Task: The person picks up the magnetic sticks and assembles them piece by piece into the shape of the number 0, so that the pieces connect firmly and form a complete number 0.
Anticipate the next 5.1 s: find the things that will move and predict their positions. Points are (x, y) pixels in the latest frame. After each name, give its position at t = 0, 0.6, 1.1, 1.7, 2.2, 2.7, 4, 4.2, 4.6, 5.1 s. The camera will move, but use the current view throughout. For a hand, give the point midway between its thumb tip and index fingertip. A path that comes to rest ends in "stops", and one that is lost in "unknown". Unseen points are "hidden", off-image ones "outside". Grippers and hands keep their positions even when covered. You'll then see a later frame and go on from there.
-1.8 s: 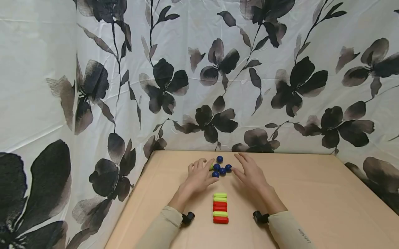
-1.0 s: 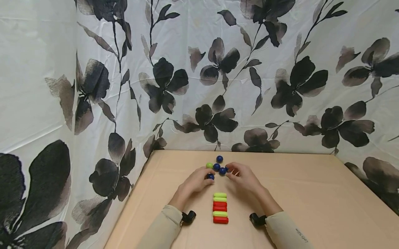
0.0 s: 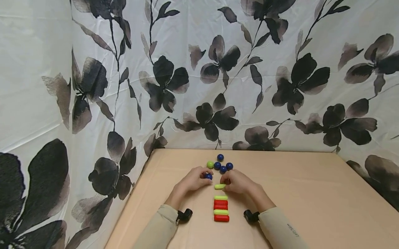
lime green magnetic stick: (220, 187) (221, 180) (220, 179) (220, 178) (220, 179) (220, 179) (221, 177) stops
blue magnetic ball: (229, 166) (229, 166) (229, 166) (229, 166) (229, 166) (233, 168) (231, 176) stops
left hand: (212, 180) (213, 179) (214, 179) (213, 179) (213, 179) (213, 179) (213, 176) (212, 175) (213, 176) (220, 199)
right hand: (220, 190) (221, 182) (220, 181) (224, 175) (230, 163) (229, 170) (227, 177) stops

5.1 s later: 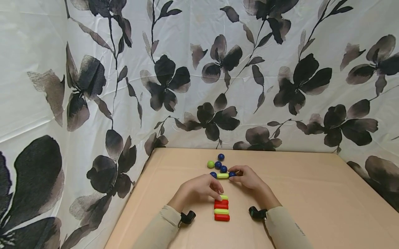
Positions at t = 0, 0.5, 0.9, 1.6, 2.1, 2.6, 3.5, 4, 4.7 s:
lime green magnetic stick: (223, 197) (223, 197) (221, 189) hidden hidden (212, 188) (211, 184) stops
left hand: (221, 199) (221, 201) (219, 193) (217, 186) (216, 187) (217, 182) (213, 173) stops
right hand: (228, 176) (228, 176) (228, 176) (228, 176) (227, 176) (227, 176) (227, 177) (228, 172) (222, 195)

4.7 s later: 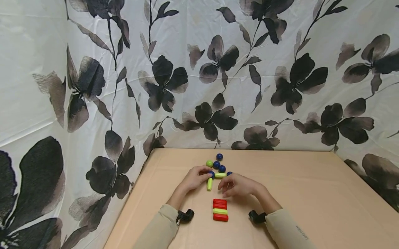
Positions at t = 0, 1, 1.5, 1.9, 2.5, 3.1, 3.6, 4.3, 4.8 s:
red magnetic stick: (219, 201) (219, 189) (226, 186) (231, 184) stops
blue magnetic ball: (222, 169) (222, 169) (222, 169) (222, 169) (222, 169) (222, 169) (222, 169) (223, 167) (229, 164)
right hand: (220, 195) (217, 197) (222, 194) (227, 189) (228, 186) (226, 166) (221, 167) (221, 168) (226, 165)

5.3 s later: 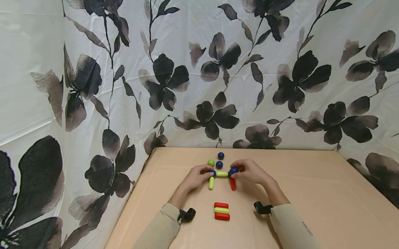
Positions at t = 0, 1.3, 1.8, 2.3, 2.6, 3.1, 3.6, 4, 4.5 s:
blue magnetic ball: (234, 171) (234, 190) (235, 192) stops
left hand: (212, 172) (213, 171) (213, 172) (213, 173) (214, 173) (211, 168) (209, 160) (212, 160) (214, 163)
right hand: (230, 173) (232, 195) (231, 190) (234, 168) (231, 174) stops

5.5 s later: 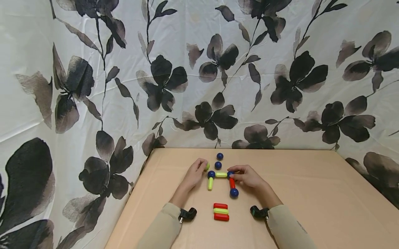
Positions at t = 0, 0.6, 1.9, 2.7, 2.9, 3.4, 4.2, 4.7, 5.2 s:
lime green magnetic ball: (207, 166) (207, 182) (208, 189) stops
left hand: (206, 164) (208, 184) (211, 195) (213, 191) (213, 190) (213, 173) (210, 169) stops
right hand: (229, 175) (229, 175) (228, 174) (227, 171) (227, 171) (227, 170) (229, 168) (221, 185) (215, 201)

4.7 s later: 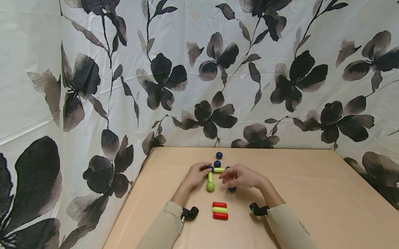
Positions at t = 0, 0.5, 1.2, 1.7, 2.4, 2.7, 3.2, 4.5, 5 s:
red magnetic stick: (219, 205) (219, 205) (217, 202) (215, 200) (226, 191) (231, 188) (235, 193) stops
right hand: (222, 183) (217, 199) (216, 203) (213, 204) (217, 190) (223, 186) (230, 196) (229, 162) (228, 168)

